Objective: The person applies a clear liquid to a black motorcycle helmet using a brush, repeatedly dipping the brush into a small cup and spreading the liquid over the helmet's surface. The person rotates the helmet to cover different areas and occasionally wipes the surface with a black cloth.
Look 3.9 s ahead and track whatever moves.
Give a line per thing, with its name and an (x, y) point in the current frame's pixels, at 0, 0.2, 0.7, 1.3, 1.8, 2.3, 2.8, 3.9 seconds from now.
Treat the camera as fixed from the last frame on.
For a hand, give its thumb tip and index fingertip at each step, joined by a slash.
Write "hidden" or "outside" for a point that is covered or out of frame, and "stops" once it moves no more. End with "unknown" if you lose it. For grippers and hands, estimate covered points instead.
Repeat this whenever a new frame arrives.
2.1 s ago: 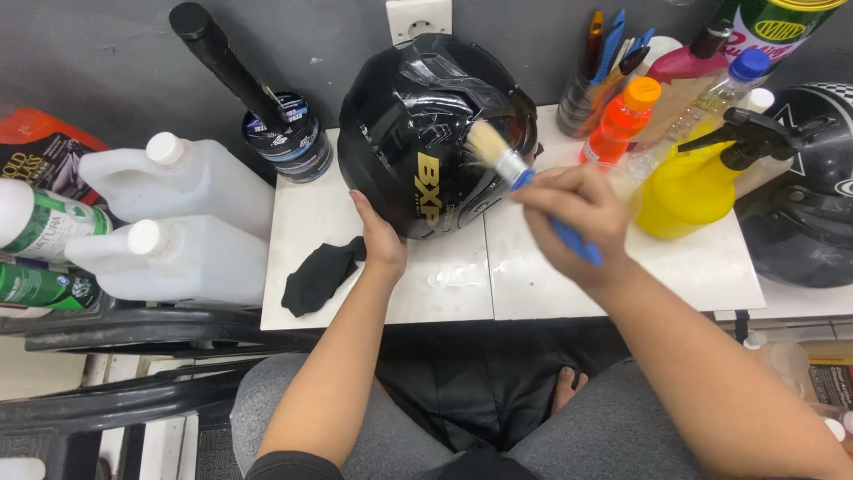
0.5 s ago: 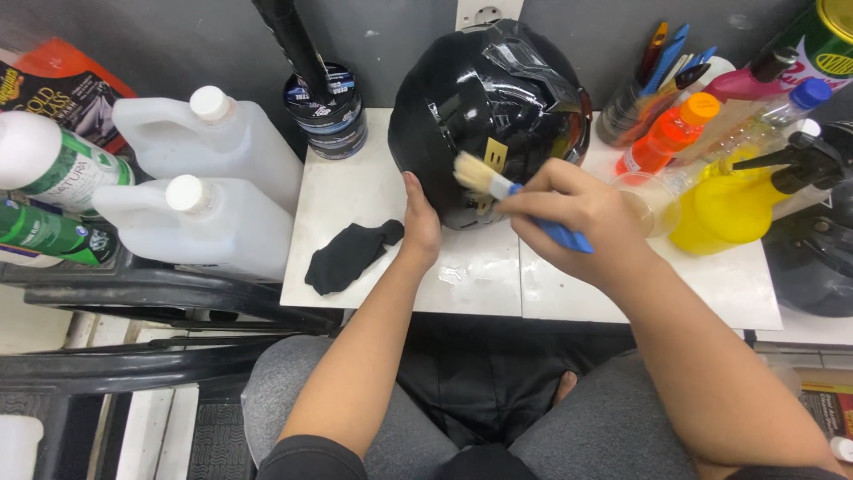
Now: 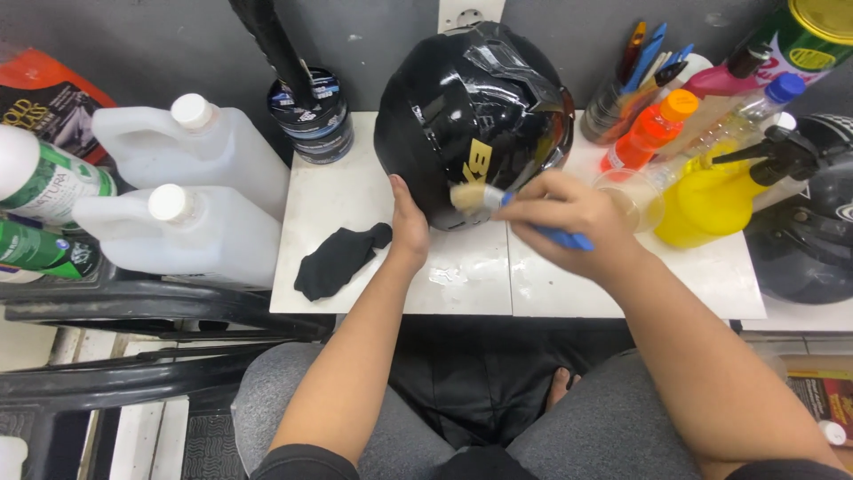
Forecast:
blue-handled paintbrush: (514, 209) (554, 190) (571, 189) (579, 201) (602, 197) (594, 205) (600, 195) (574, 209)
right hand: (511, 219)/(503, 217) (546, 196)/(540, 199) (562, 194)/(560, 193) (568, 208)/(564, 206) (587, 199)/(581, 196) (578, 206)/(570, 202) (587, 194)/(581, 189) (560, 213)/(554, 206)

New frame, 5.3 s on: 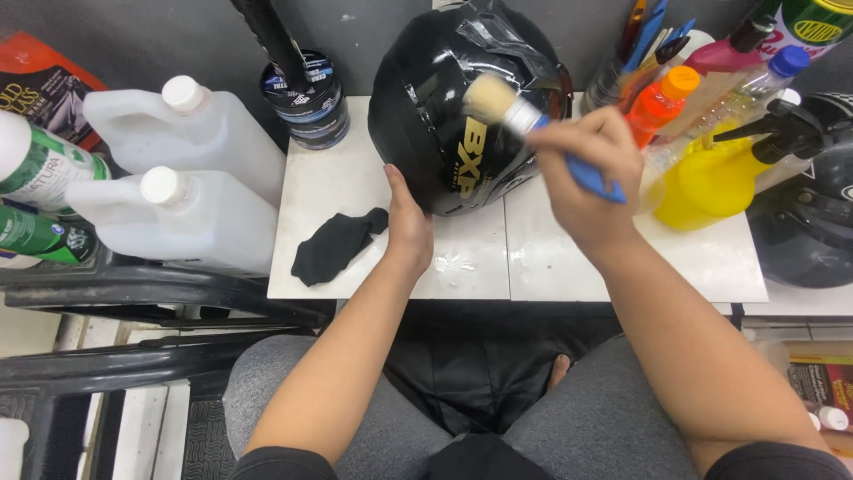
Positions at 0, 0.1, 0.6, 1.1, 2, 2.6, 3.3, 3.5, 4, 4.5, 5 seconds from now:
black helmet with gold BXP logo: (469, 107) (467, 107) (471, 109) (466, 112) (485, 117) (484, 119) (483, 118) (496, 117) stops
blue-handled paintbrush: (544, 135) (549, 120) (517, 141) (537, 134) (605, 167) (613, 163) (626, 170) (632, 155) (596, 181) (614, 166) (623, 160)
left hand: (385, 163)/(406, 165) (385, 166)/(407, 166) (428, 168)/(419, 153) (476, 208)/(456, 167) (539, 210)/(502, 175) (458, 184)/(479, 170) (489, 202)/(493, 171) (515, 204)/(509, 165) (491, 290)/(482, 249) (376, 202)/(373, 194) (380, 207)/(370, 208)
right hand: (545, 139)/(532, 134) (544, 118)/(536, 105) (501, 135)/(495, 126) (529, 127)/(524, 120) (585, 168)/(584, 162) (596, 165)/(599, 157) (609, 178)/(610, 169) (617, 153)/(623, 146) (574, 183)/(575, 178) (597, 175)/(600, 167) (604, 165)/(610, 158)

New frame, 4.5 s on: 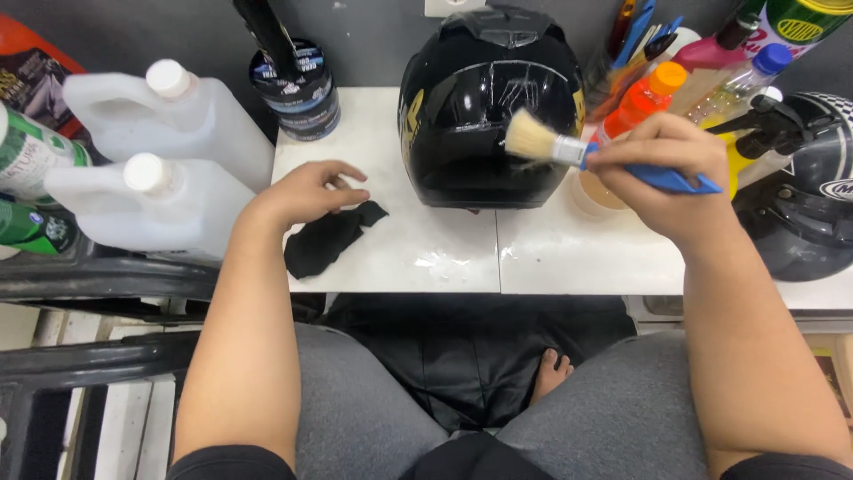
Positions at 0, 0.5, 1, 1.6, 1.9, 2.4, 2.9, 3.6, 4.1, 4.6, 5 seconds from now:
blue-handled paintbrush: (606, 160) (615, 153) (583, 168) (554, 162) (529, 165) (501, 168) (543, 178) (615, 147) (597, 146) (535, 164) (481, 193)
left hand: (368, 194)/(365, 185) (372, 199)/(362, 200) (340, 201)/(326, 201) (358, 205)/(341, 214) (361, 211)/(346, 216) (352, 214)/(339, 220) (363, 208)/(345, 224) (377, 206)/(356, 223) (367, 214)/(351, 224) (373, 209)/(351, 218) (367, 207)/(344, 208)
right hand: (589, 168)/(593, 161) (596, 158)/(602, 152) (569, 165)/(566, 156) (537, 170)/(529, 159) (519, 174)/(508, 164) (496, 181)/(482, 174) (532, 184)/(524, 178) (604, 141)/(603, 129) (583, 144)/(580, 133) (529, 169)/(516, 164) (476, 199)/(459, 199)

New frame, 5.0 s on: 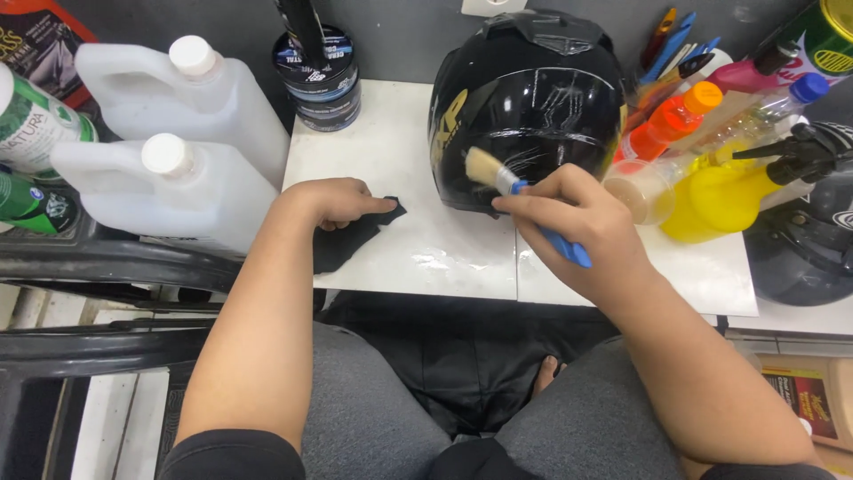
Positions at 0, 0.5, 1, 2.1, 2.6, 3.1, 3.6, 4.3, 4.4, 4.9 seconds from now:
blue-handled paintbrush: (525, 203) (479, 208) (469, 191) (548, 202) (585, 204) (620, 202) (663, 203) (657, 224) (681, 213) (664, 217)
left hand: (388, 206)/(361, 204) (398, 210)/(376, 207) (397, 218)/(374, 215) (409, 214)/(383, 214) (418, 212)/(384, 226) (419, 179)/(393, 191) (405, 210)/(403, 194) (408, 205)/(400, 189) (410, 205)/(399, 187) (422, 210)/(403, 186)
right hand: (519, 209)/(502, 208) (472, 218)/(461, 222) (464, 208)/(459, 214) (541, 209)/(530, 217) (569, 217)/(568, 217) (604, 209)/(606, 212) (643, 207)/(646, 209) (640, 229)/(638, 226) (660, 212)/(659, 213) (642, 219)/(640, 213)

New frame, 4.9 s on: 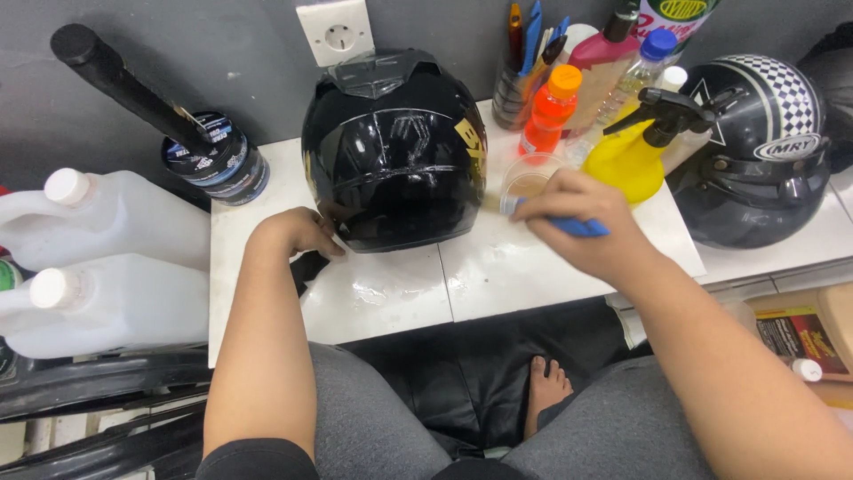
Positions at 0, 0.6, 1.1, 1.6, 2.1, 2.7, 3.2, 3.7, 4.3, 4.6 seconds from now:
blue-handled paintbrush: (541, 213) (531, 220) (534, 217) (532, 229) (494, 207) (449, 211) (417, 169) (419, 194) (510, 148) (495, 164)
left hand: (343, 255)/(326, 235) (353, 254)/(327, 228) (357, 251)/(339, 237) (362, 253)/(342, 232) (363, 258)/(350, 227) (365, 260)/(340, 232) (357, 261)/(340, 239) (358, 272)/(345, 244) (368, 265)/(347, 237) (364, 264)/(341, 241)
right hand: (524, 219)/(516, 216) (517, 222)/(508, 225) (525, 218)/(513, 222) (515, 230)/(506, 237) (491, 216)/(481, 221) (446, 220)/(433, 219) (420, 182)/(396, 184) (419, 200)/(400, 203) (508, 142)/(490, 146) (497, 171)/(482, 169)

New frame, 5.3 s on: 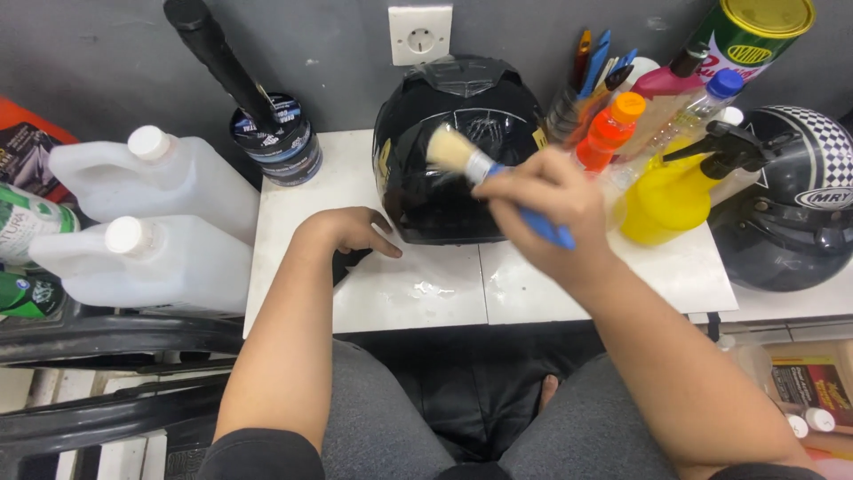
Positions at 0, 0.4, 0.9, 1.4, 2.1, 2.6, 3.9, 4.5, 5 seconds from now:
blue-handled paintbrush: (498, 180) (492, 175) (576, 188) (634, 190) (597, 198) (608, 172) (607, 176) (620, 178) (608, 189)
right hand: (499, 189)/(481, 193) (495, 184)/(476, 186) (565, 184)/(555, 184) (611, 188)/(650, 178) (583, 204)/(583, 193) (597, 164)/(600, 161) (594, 177)/(592, 165) (616, 166)/(613, 155) (593, 176)/(589, 167)

